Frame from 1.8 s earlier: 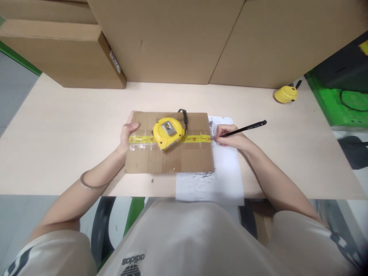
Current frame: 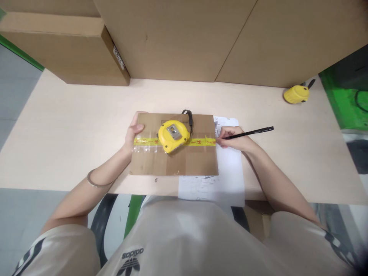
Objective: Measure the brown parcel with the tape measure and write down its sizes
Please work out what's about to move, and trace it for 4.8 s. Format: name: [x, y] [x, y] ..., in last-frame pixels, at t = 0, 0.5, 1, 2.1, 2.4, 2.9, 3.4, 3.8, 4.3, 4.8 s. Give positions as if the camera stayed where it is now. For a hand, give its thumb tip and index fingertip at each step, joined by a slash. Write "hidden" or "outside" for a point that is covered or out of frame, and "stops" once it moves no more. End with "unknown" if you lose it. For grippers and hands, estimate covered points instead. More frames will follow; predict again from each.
yellow tape measure with black strap: [174, 136] [174, 136] [174, 136] [159, 133] [236, 131] [235, 131] [138, 135] [198, 176] [196, 119] [191, 98]
black pen: [247, 133] [246, 125] [206, 113] stops
left hand: [143, 125]/[144, 119] [143, 125]/[145, 120] [143, 124]/[150, 121] [141, 130]/[152, 123] [146, 132]/[153, 123] [145, 132]/[151, 122] [121, 116]/[149, 113] [174, 189]/[185, 183] [181, 188]/[196, 177] [185, 193]/[195, 175]
right hand: [213, 143]/[223, 141] [213, 136]/[225, 139] [209, 111]/[213, 114] [154, 146]/[155, 133] [220, 143]/[223, 131] [216, 145]/[221, 123] [148, 142]/[128, 137] [205, 177]/[191, 180] [198, 128]/[185, 119] [189, 106]/[179, 96]

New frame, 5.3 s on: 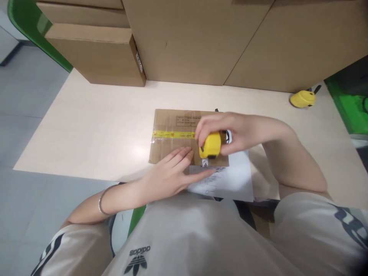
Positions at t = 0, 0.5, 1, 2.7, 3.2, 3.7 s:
brown cardboard parcel with yellow tape: [189, 137] [189, 137] [193, 127] [196, 128] [196, 133] [188, 141]
yellow tape measure with black strap: [210, 146] [255, 105] [284, 104] [272, 115] [174, 108] hidden
left hand: [192, 175]/[211, 169] [150, 124]/[151, 112] [155, 131]/[152, 91] [161, 157]/[157, 116] [164, 157]/[139, 101] [153, 118]/[160, 104]
right hand: [216, 148]/[201, 148] [248, 107]/[242, 110] [286, 90]/[272, 96] [267, 129]/[268, 115] [173, 123]/[156, 100] unknown

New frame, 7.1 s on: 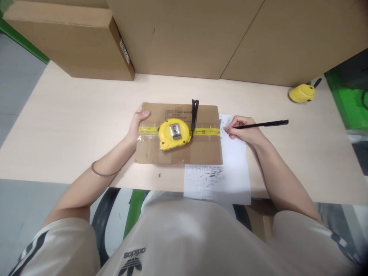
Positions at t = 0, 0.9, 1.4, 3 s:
yellow tape measure with black strap: [175, 134] [175, 134] [165, 122] [146, 120]
black pen: [257, 125] [227, 134] [227, 134] hidden
right hand: [220, 130]/[231, 130] [207, 117]/[209, 98] [156, 144]/[146, 108] [144, 127]/[127, 117]

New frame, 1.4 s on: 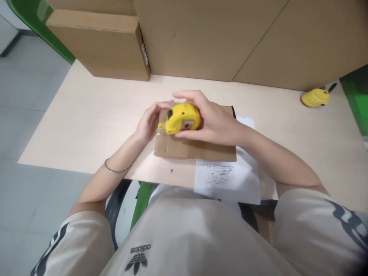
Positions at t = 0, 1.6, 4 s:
yellow tape measure with black strap: [183, 119] [166, 116] [253, 112]
left hand: [156, 101]/[171, 109] [149, 97]/[169, 107] [156, 103]/[170, 109]
right hand: [177, 137]/[170, 105] [166, 122]/[151, 112] [253, 105]/[247, 116]

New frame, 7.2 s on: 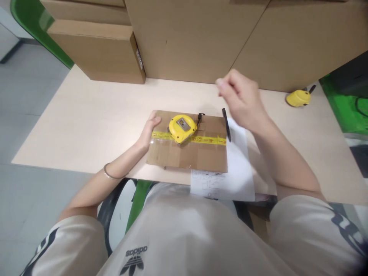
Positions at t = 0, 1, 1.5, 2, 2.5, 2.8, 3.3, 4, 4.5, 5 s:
yellow tape measure with black strap: [182, 128] [182, 128] [182, 128] [182, 128] [182, 128] [182, 128] [182, 128] [182, 128] [182, 128] [180, 115]
black pen: [227, 124] [256, 124] [253, 126] [252, 126] [252, 124] [254, 125] [252, 123] [225, 117] hidden hidden
right hand: [211, 88]/[217, 103] [223, 131]/[231, 133] [223, 137]/[230, 136] [221, 137]/[229, 136] [223, 137]/[231, 136] [222, 136]/[231, 135] [222, 137]/[230, 136] [218, 129]/[233, 136] [190, 127]/[183, 107] [172, 132]/[169, 108]

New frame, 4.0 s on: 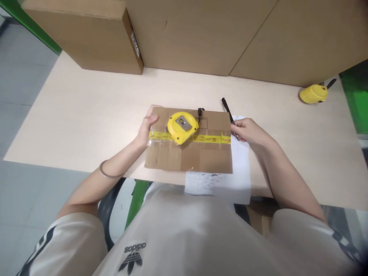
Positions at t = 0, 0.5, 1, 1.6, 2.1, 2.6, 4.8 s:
yellow tape measure with black strap: [183, 127] [183, 127] [180, 115] [221, 126] [261, 133] [147, 128] [249, 127]
black pen: [229, 114] hidden hidden [223, 108] stops
left hand: [156, 113]/[161, 114] [158, 116]/[162, 115] [155, 120]/[163, 118] [157, 125]/[163, 117] [157, 127]/[163, 117] [134, 103]/[159, 109] unknown
right hand: [222, 127]/[237, 135] [191, 129]/[184, 104] [171, 136]/[168, 106] [210, 139]/[211, 123] [245, 145]/[251, 131] [155, 130]/[137, 124] [250, 117]/[248, 129]

